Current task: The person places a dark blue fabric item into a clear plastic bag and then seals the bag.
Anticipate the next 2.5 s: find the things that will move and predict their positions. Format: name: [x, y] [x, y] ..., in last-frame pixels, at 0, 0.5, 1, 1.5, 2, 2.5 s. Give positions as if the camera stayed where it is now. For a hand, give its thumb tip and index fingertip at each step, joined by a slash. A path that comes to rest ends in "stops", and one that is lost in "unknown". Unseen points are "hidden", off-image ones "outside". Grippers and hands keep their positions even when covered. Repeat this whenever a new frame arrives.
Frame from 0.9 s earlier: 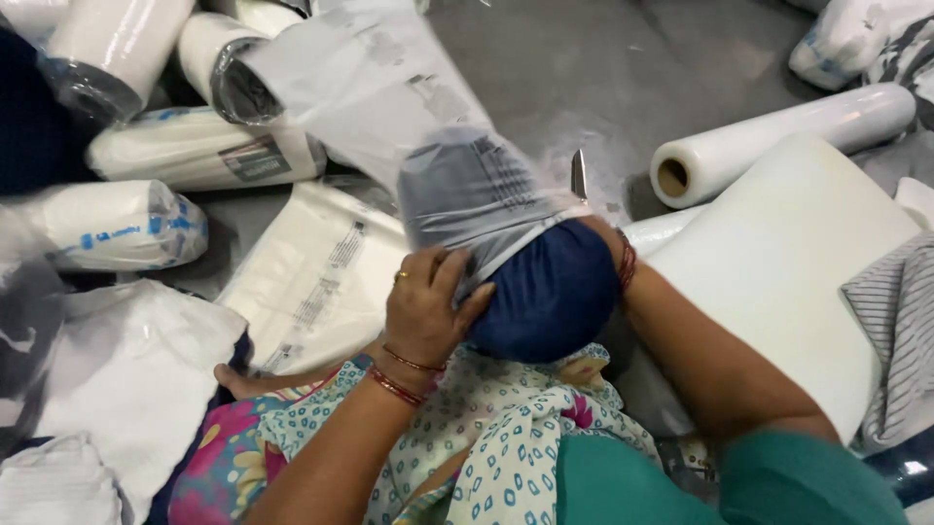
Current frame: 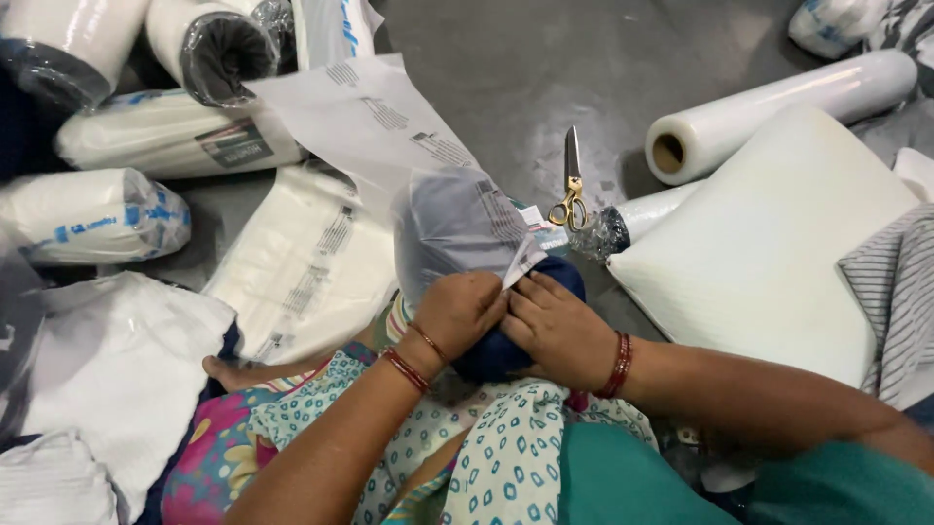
dark blue fabric bundle: [489, 270] [492, 274] [483, 286] [454, 306] [453, 310] [449, 293]
clear plastic bag with printed text: [406, 160] [417, 169] [379, 201] [354, 215] [345, 225] [339, 206]
left hand: [505, 294]/[489, 296] [493, 266]/[484, 262] [457, 278]/[445, 251] [435, 286]/[421, 284] [484, 310]/[469, 305] [544, 332]/[531, 327]
right hand: [520, 371]/[499, 312] [543, 288]/[529, 267] [555, 278]/[553, 267] [487, 382]/[459, 319] [483, 365]/[474, 321] [492, 328]/[472, 278]

